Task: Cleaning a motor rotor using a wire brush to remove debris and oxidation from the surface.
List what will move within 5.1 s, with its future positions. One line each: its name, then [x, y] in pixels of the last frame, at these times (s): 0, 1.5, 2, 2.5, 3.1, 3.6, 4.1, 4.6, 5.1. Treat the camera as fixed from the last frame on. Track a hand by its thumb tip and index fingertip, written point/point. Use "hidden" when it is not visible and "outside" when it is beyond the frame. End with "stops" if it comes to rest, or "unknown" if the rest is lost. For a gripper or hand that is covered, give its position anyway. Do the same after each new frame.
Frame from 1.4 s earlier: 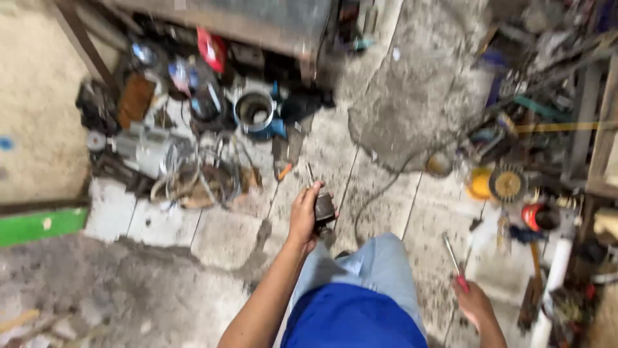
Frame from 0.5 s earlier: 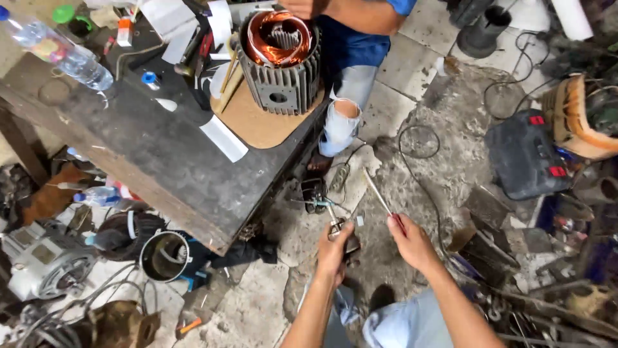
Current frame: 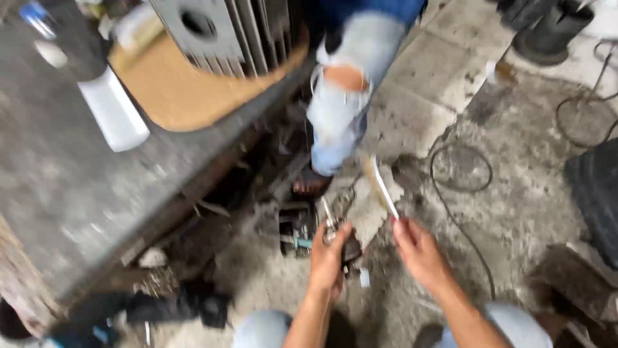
metal motor rotor: [345, 246] [360, 244] [356, 244] [354, 243] [353, 240] [351, 240] [350, 238] [314, 236] [272, 224]
red-handled wire brush: [392, 209] [383, 229] [382, 229] [379, 230] [378, 229] [376, 229] [375, 223] [339, 217] [269, 204]
left hand: [350, 221]/[334, 215] [345, 218]/[337, 223] [378, 237]/[352, 223] [370, 239]/[351, 224] [372, 232]/[353, 223] [359, 222]/[347, 219] [366, 223]/[347, 216] [328, 222]/[314, 221] [259, 222]/[254, 221]
right hand: [399, 223]/[394, 235] [377, 248]/[381, 259] [378, 253]/[381, 261] [374, 252]/[375, 253] [372, 252]/[374, 253] [372, 250]/[376, 256] [376, 248]/[381, 250] [352, 244]/[353, 235] [288, 211]/[284, 202]

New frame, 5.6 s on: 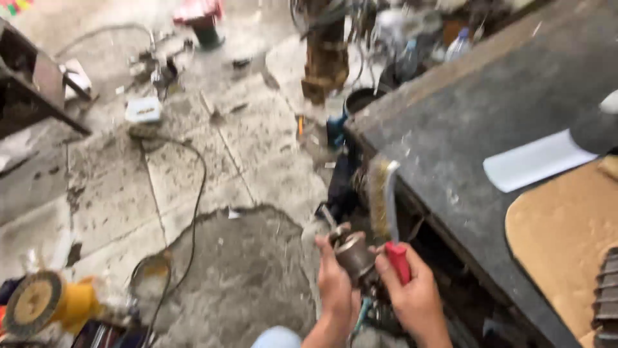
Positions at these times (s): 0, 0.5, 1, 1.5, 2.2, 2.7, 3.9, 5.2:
metal motor rotor: [353, 257] [309, 277] [294, 281] [281, 287] [285, 317] [306, 337] [277, 333] [233, 320]
red-handled wire brush: [392, 232] [319, 261] [320, 257] [297, 269] [297, 292] [313, 317] [287, 307] [277, 329]
left hand: [322, 238]/[348, 226] [285, 270]/[289, 259] [302, 282]/[285, 256] [277, 281]/[270, 265] [281, 314]/[270, 282] [262, 339]/[291, 297] [241, 330]/[268, 294] [215, 318]/[230, 305]
right hand: [383, 258]/[379, 253] [318, 282]/[320, 279] [316, 285]/[321, 275] [292, 296]/[295, 291] [309, 330]/[308, 312] outside/[324, 336] outside/[298, 328] outside/[280, 316]

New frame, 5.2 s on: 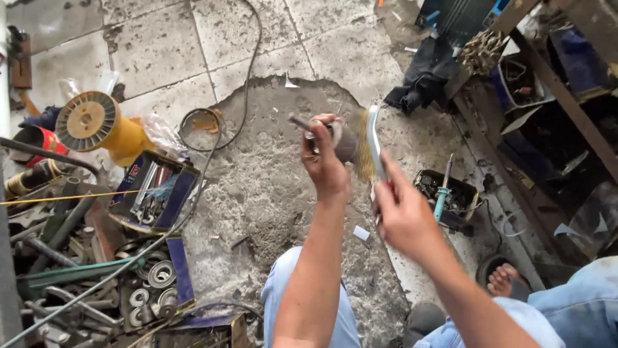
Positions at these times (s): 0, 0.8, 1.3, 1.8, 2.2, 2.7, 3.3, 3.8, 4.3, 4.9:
metal motor rotor: [339, 141] [373, 156] [377, 168] [398, 187] [404, 173] [414, 179] [406, 181] [409, 179] [427, 190] [420, 187]
red-handled wire brush: [378, 166] [416, 159] [420, 166] [414, 177] [454, 163] [458, 174] [469, 163] [479, 152] [455, 166] [477, 164]
left hand: [322, 131]/[334, 126] [382, 161]/[370, 135] [391, 180]/[383, 167] [428, 178]/[412, 167] [429, 192]/[419, 175] [433, 200]/[428, 175] [432, 206]/[426, 174] [425, 160]/[404, 153] [459, 206]/[448, 190] [439, 212]/[425, 167]
right hand: [378, 187]/[378, 157] [417, 181]/[418, 151] [429, 174]/[427, 161] [421, 179]/[437, 175] [449, 176]/[472, 178] [451, 185]/[479, 188] [468, 174]/[496, 179] [484, 162]/[484, 161] [459, 167]/[468, 162] [476, 172]/[472, 162]

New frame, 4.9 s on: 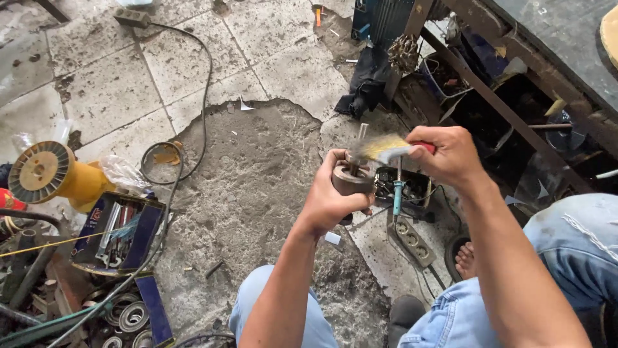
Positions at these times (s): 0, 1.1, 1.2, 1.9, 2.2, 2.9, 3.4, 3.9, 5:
metal motor rotor: [352, 180] [339, 171] [339, 169] [338, 162] [344, 164] [334, 175] [322, 170] [321, 161] [320, 161]
red-handled wire brush: [402, 151] [397, 148] [395, 146] [371, 163] [370, 160] [400, 147] [388, 143] [388, 144] [405, 127]
left hand: [371, 199]/[356, 161] [350, 151]/[337, 155] [345, 150]/[339, 156] [370, 180]/[337, 143] [367, 181]/[327, 124] [360, 192]/[317, 126] [342, 167]/[304, 142] [344, 155]/[325, 148] [344, 171]/[313, 129]
right hand: [399, 158]/[401, 151] [399, 145]/[406, 152] [397, 144]/[404, 152] [373, 161]/[384, 159] [368, 169]/[378, 160] [397, 154]/[406, 147] [385, 141]/[395, 148] [388, 143]/[397, 150] [408, 130]/[412, 147]

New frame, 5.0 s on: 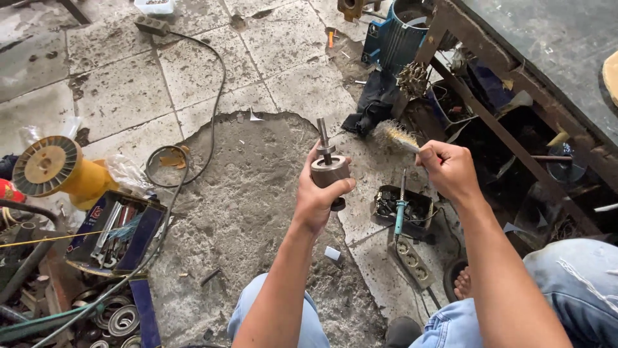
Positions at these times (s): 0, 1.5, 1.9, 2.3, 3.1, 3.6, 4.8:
metal motor rotor: [330, 173] [332, 168] [339, 168] [322, 159] [334, 178] [340, 196] [329, 212]
red-handled wire brush: [412, 147] [375, 194] [379, 193] [409, 156] [381, 166] [369, 177] [376, 213]
left hand: [354, 185]/[325, 142] [315, 152]/[338, 150] [324, 156]/[341, 151] [303, 154]/[323, 143] [336, 159]/[332, 156] [352, 184]/[341, 184] [337, 193]/[328, 199]
right hand: [415, 150]/[418, 167] [374, 195]/[386, 187] [374, 198]/[388, 189] [406, 159]/[417, 170] [368, 171]/[384, 194] [361, 188]/[374, 201] [374, 219]/[368, 225]

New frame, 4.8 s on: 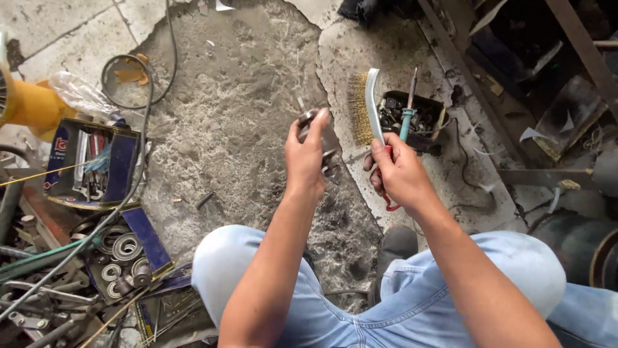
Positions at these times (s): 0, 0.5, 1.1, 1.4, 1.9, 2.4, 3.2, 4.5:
metal motor rotor: [319, 138] [329, 149] [325, 139] [324, 139] [327, 140] [328, 140] [332, 146] [331, 140]
red-handled wire brush: [378, 135] [369, 147] [370, 145] [370, 143] [368, 142] [368, 141] [370, 144] [369, 139]
left hand: [328, 115]/[318, 120] [320, 117]/[329, 129] [315, 114]/[318, 120] [336, 115]/[319, 121] [312, 115]/[318, 123] [309, 114]/[321, 123] [318, 116]/[326, 125] [319, 113]/[324, 120]
right hand: [374, 143]/[367, 149] [357, 154]/[356, 161] [356, 157]/[359, 158] [350, 157]/[361, 154] [349, 159]/[361, 153] [351, 156]/[360, 152] [351, 161]/[359, 157] [349, 156]/[360, 150]

